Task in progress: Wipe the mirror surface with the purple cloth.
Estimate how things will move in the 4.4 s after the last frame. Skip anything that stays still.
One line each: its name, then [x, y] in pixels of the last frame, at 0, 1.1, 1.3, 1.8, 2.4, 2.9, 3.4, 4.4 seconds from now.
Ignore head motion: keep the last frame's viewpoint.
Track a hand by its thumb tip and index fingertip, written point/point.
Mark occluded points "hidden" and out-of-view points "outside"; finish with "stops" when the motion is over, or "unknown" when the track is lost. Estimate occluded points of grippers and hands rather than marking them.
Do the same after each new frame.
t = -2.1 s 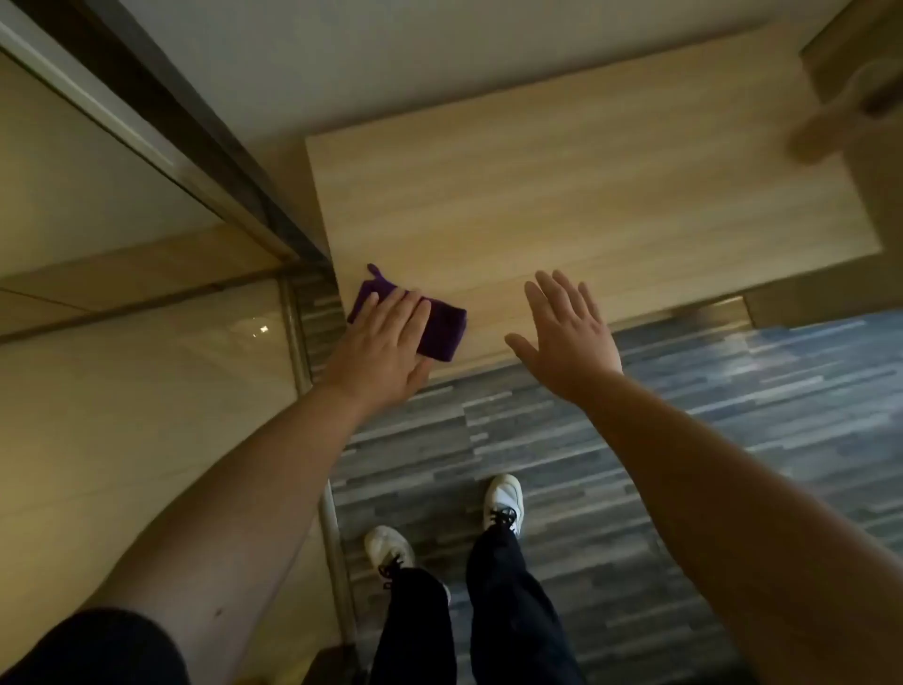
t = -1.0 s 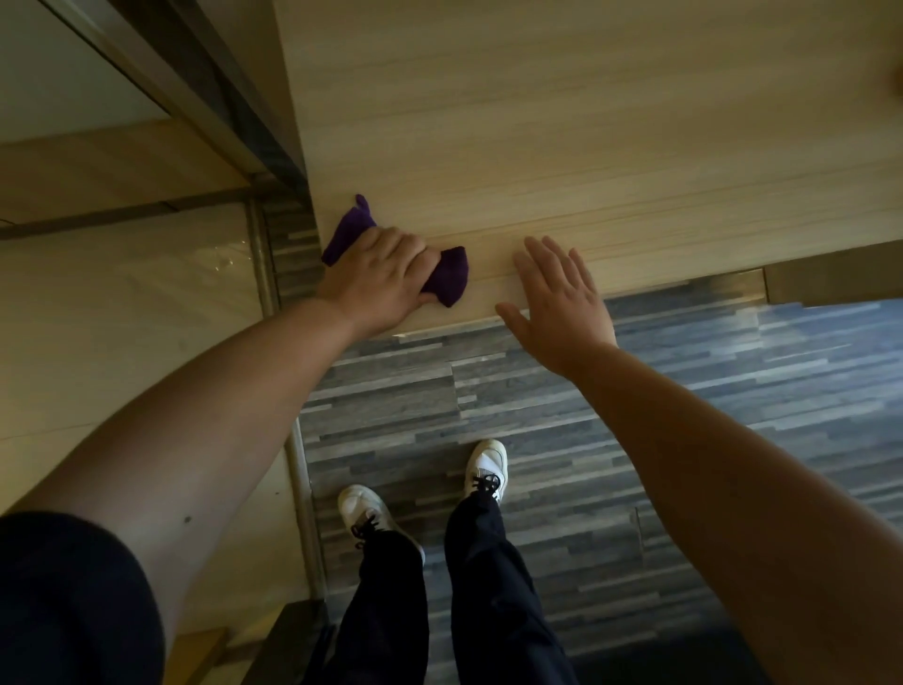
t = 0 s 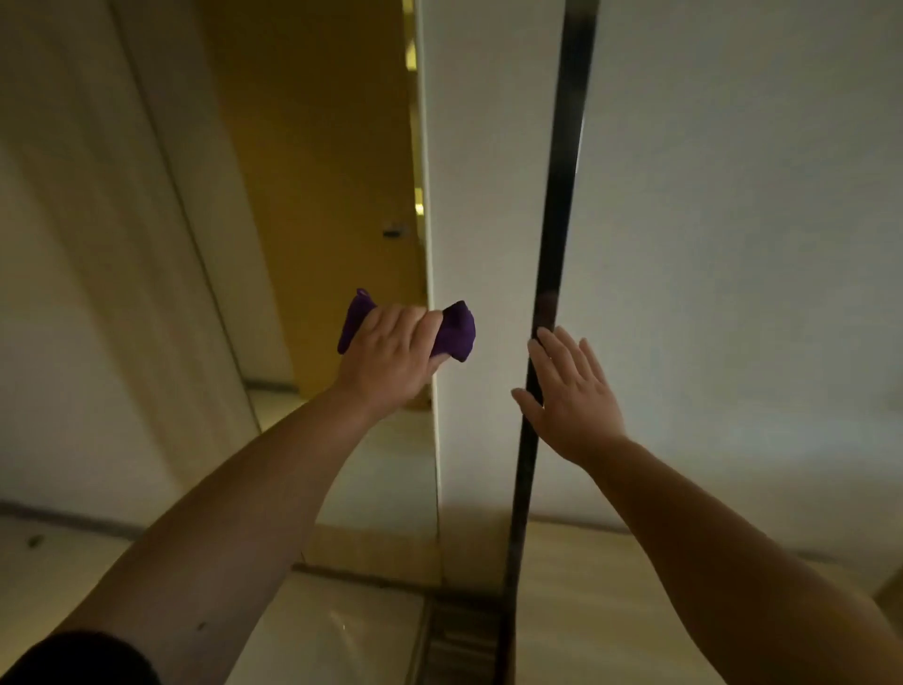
purple cloth: [406, 328] [203, 105] [202, 79] [148, 27] outside outside [170, 44] outside
left hand: [444, 345]/[426, 316] [247, 120]/[213, 76] [241, 93]/[210, 54] [185, 38]/[151, 1] outside outside [195, 62]/[170, 7] outside
right hand: [515, 384]/[533, 332] [329, 108]/[350, 58] [310, 70]/[334, 27] [256, 29]/outside outside outside [230, 0]/outside outside

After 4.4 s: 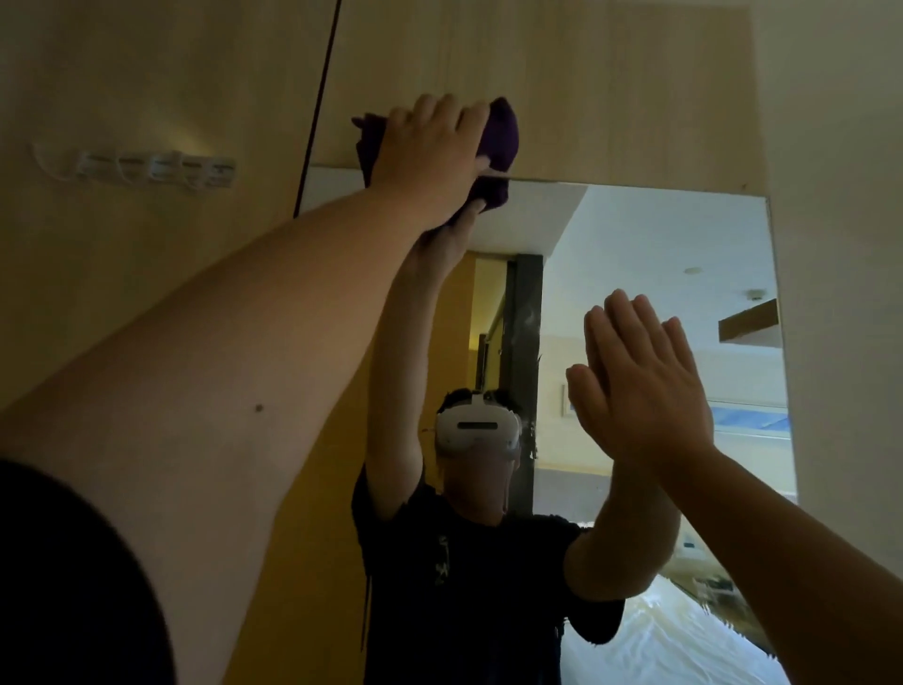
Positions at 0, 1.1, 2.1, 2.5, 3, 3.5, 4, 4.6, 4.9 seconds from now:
purple cloth: [439, 145] [426, 484] [549, 353] [542, 497] [599, 264] [626, 277] [627, 536] [707, 222] [710, 203]
left hand: [481, 161]/[473, 115] [472, 501]/[475, 459] [598, 385]/[595, 330] [591, 532]/[593, 470] [632, 285]/[636, 240] [675, 302]/[673, 253] [680, 579]/[683, 514] [758, 238]/[742, 197] [765, 220]/[758, 173]
right hand: [580, 362]/[597, 308] [684, 363]/[714, 316] [693, 371]/[702, 334] [714, 374]/[715, 330] [722, 400]/[726, 347] [736, 397]/[735, 346] [841, 382]/[843, 340] [821, 399]/[839, 348] [823, 399]/[836, 348]

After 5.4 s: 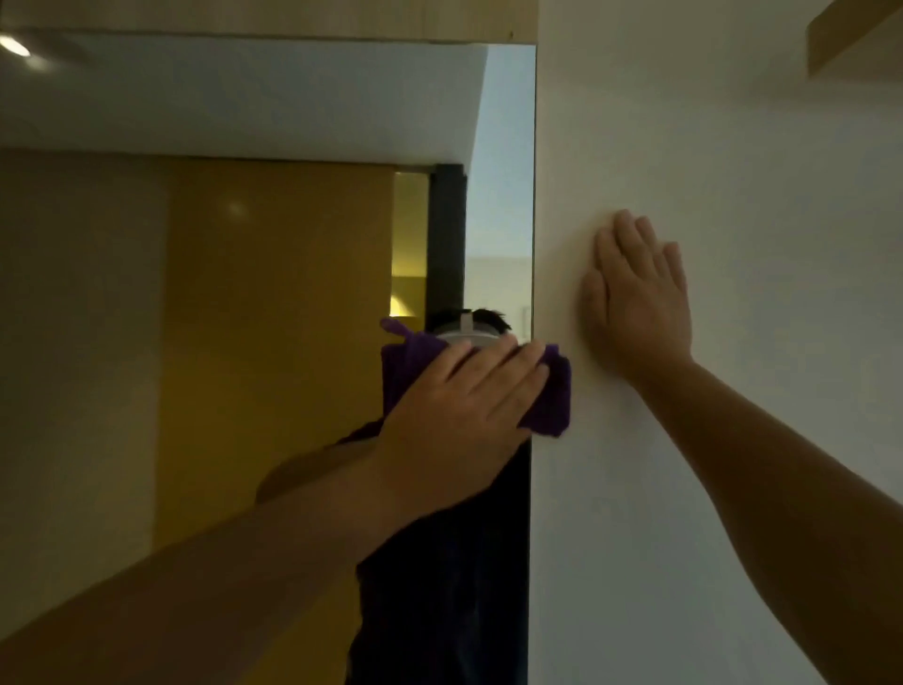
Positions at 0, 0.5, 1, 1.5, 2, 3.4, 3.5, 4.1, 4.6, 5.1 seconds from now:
purple cloth: [476, 386] [458, 493] [12, 523] outside [26, 358] [146, 349] [144, 388] outside [186, 346] [256, 520]
left hand: [525, 423]/[533, 359] [491, 501]/[514, 474] [58, 544]/[83, 487] outside [73, 390]/[84, 329] [192, 371]/[195, 316] [195, 411]/[196, 352] outside [226, 361]/[221, 309] [301, 555]/[312, 493]
right hand: [596, 268]/[610, 225] [605, 270]/[621, 231] [232, 492]/[273, 411] [180, 526]/[214, 452] [194, 524]/[231, 453] [309, 535]/[344, 462] [306, 533]/[342, 463] [308, 532]/[339, 463] [389, 545]/[423, 474] [392, 545]/[421, 475]

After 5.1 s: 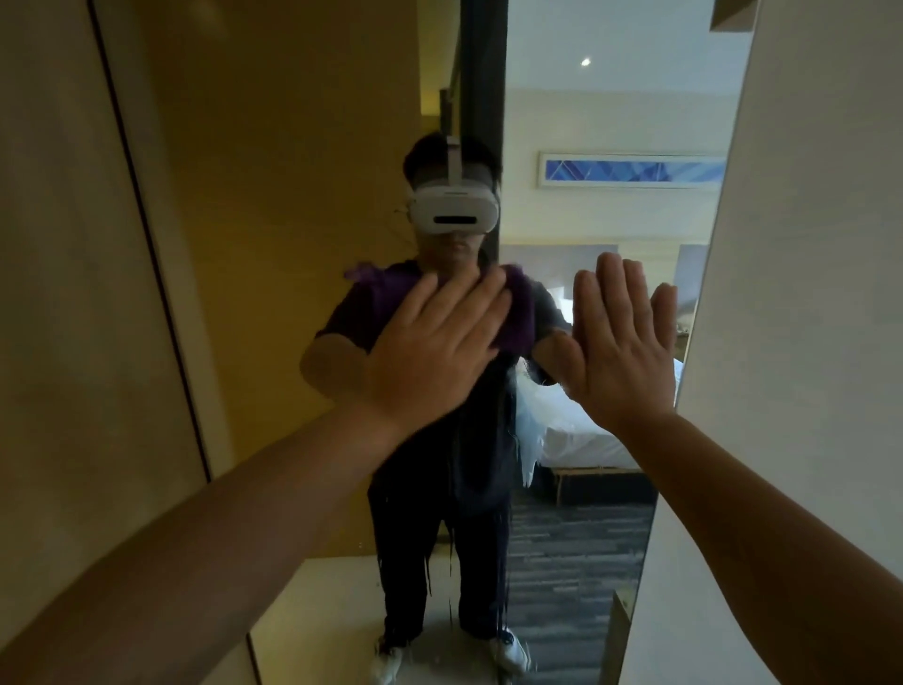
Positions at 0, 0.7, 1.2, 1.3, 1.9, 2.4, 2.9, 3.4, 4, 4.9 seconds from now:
purple cloth: [449, 312] [454, 412] [537, 153] [534, 234] [518, 437] [582, 235] [637, 305] [607, 505] [476, 513] [229, 521]
left hand: [496, 339]/[499, 286] [474, 408]/[497, 385] [589, 177]/[591, 112] [582, 257]/[589, 194] [542, 451]/[571, 419] [619, 251]/[625, 189] [682, 331]/[697, 279] [635, 526]/[657, 493] [495, 519]/[524, 487] [249, 522]/[276, 489]
right hand: [563, 333]/[594, 269] [624, 348]/[651, 290] [625, 347]/[644, 289] [627, 346]/[645, 289] [712, 322]/[737, 269] [714, 329]/[742, 277] [711, 328]/[742, 278] [709, 329]/[743, 277] [687, 356]/[717, 304] [423, 497]/[428, 427]

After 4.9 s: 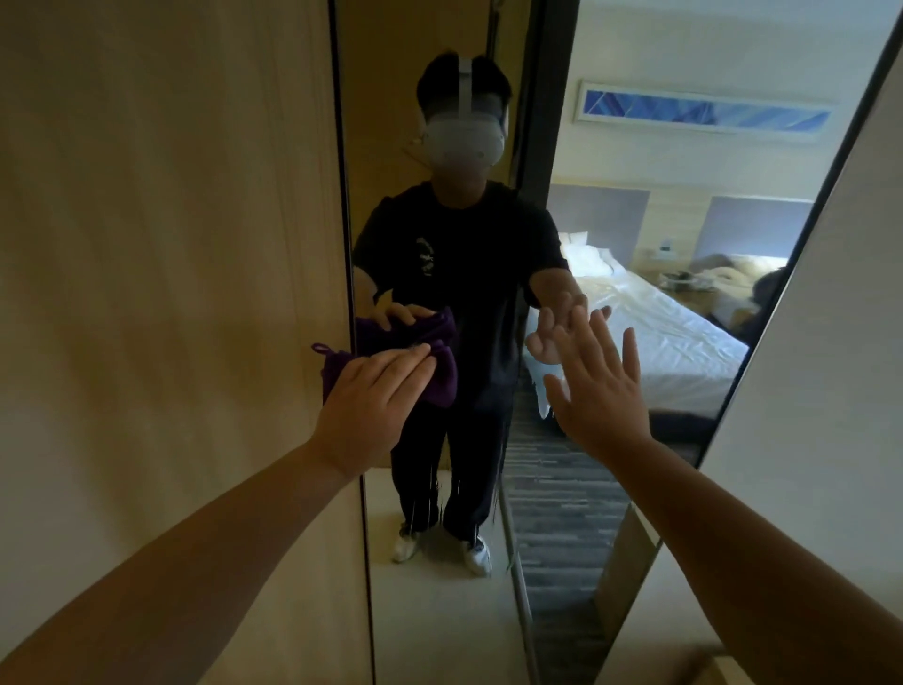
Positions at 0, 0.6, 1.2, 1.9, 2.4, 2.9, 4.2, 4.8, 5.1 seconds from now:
purple cloth: [389, 377] [388, 372] [400, 417] [414, 429] [408, 502] [485, 321] [509, 412] [564, 402] [544, 496]
left hand: [407, 379]/[426, 355] [417, 376]/[414, 350] [428, 418]/[426, 394] [446, 447]/[451, 412] [428, 509]/[441, 494] [512, 333]/[520, 295] [527, 420]/[540, 400] [596, 421]/[607, 387] [564, 513]/[576, 485]
right hand: [550, 373]/[559, 313] [523, 406]/[545, 362] [525, 430]/[551, 393] [523, 436]/[549, 393] [570, 448]/[605, 405] [592, 442]/[622, 404] [619, 452]/[651, 415] [629, 455]/[651, 414] [646, 494]/[676, 445]

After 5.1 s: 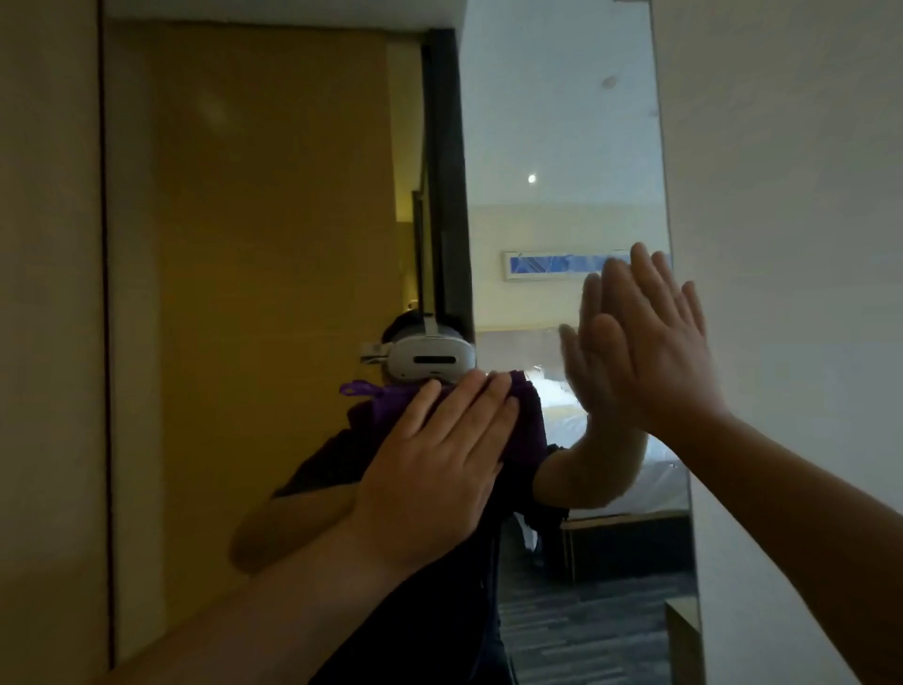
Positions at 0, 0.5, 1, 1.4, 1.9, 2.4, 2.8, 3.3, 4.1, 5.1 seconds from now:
purple cloth: [454, 425] [464, 197] [553, 123] [567, 405] [576, 223] [622, 280] [641, 519] [531, 494] [117, 568] outside
left hand: [496, 453]/[501, 391] [499, 207]/[505, 154] [604, 133]/[605, 80] [609, 430]/[622, 373] [605, 237]/[620, 188] [669, 302]/[680, 253] [678, 558]/[698, 501] [556, 504]/[575, 458] [161, 570]/[176, 515] outside
right hand: [593, 314]/[615, 256] [600, 342]/[613, 290] [638, 329]/[647, 283] [712, 366]/[731, 322] [711, 371]/[730, 325] [711, 370]/[732, 327] [712, 371]/[729, 324] [712, 357]/[718, 324] [352, 609]/[364, 530] [365, 604]/[370, 532]

